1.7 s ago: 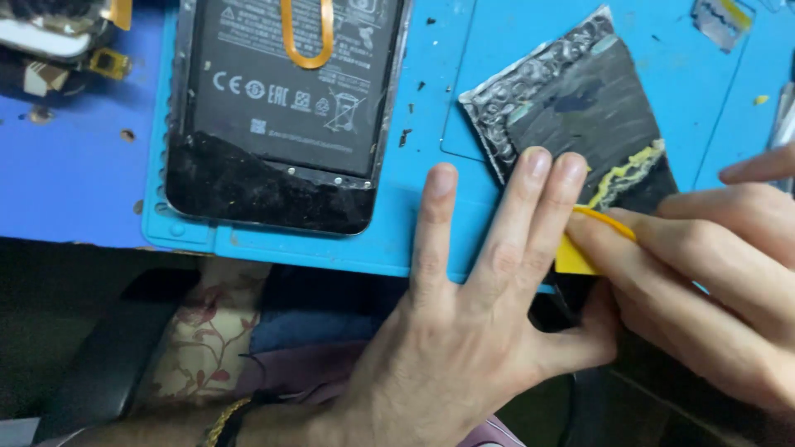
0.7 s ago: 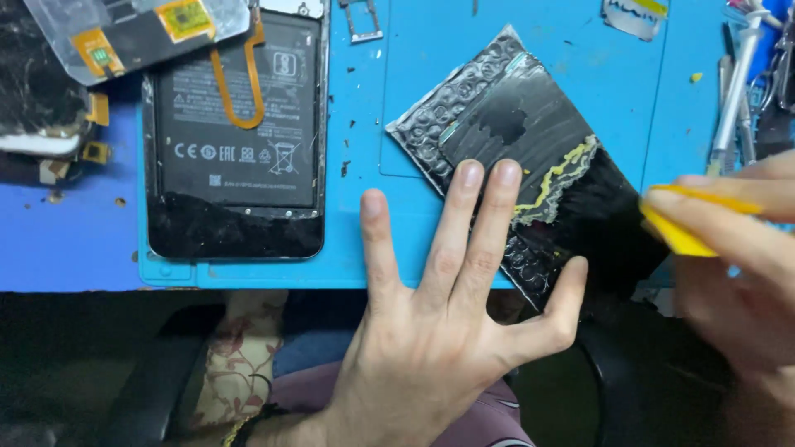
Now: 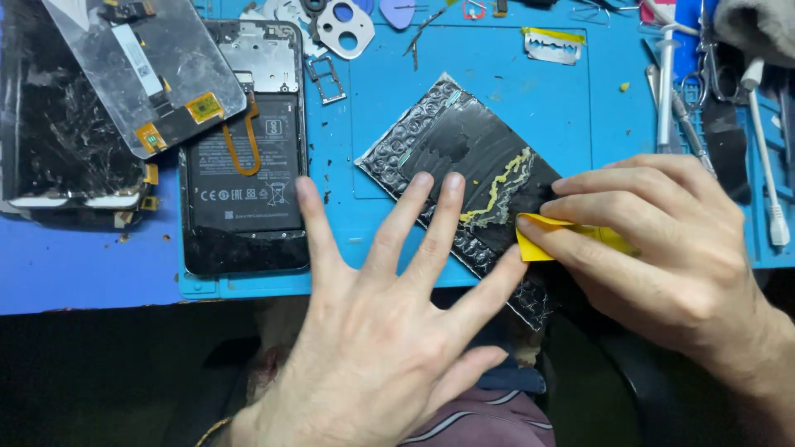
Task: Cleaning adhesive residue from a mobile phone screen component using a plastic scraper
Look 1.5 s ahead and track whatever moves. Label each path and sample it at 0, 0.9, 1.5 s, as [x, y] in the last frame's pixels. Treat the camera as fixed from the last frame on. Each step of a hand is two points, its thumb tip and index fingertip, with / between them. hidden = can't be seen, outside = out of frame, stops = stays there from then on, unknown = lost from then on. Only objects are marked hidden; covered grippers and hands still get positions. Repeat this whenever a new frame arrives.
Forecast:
black phone screen panel: [499, 195] [479, 182] [480, 185]
left hand: [502, 356]/[522, 252] [466, 247]/[481, 229] [439, 280]/[484, 236]
right hand: [549, 244]/[530, 227] [547, 259]/[512, 223] [531, 264]/[514, 228]

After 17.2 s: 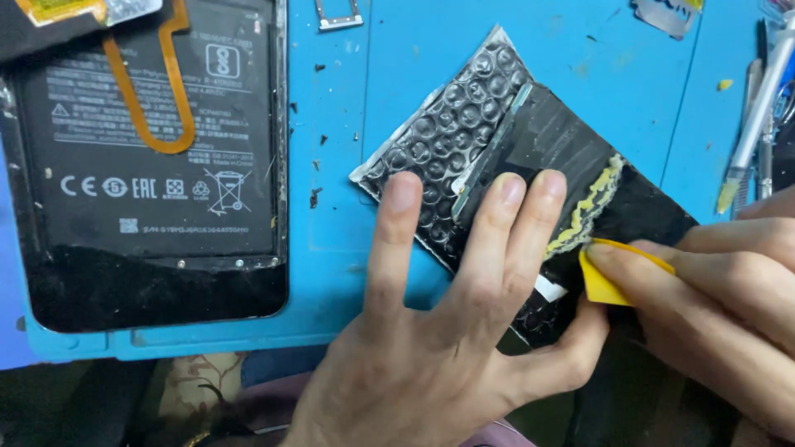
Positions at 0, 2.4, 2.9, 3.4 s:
black phone screen panel: [581, 221] [586, 221] [595, 207] [595, 208]

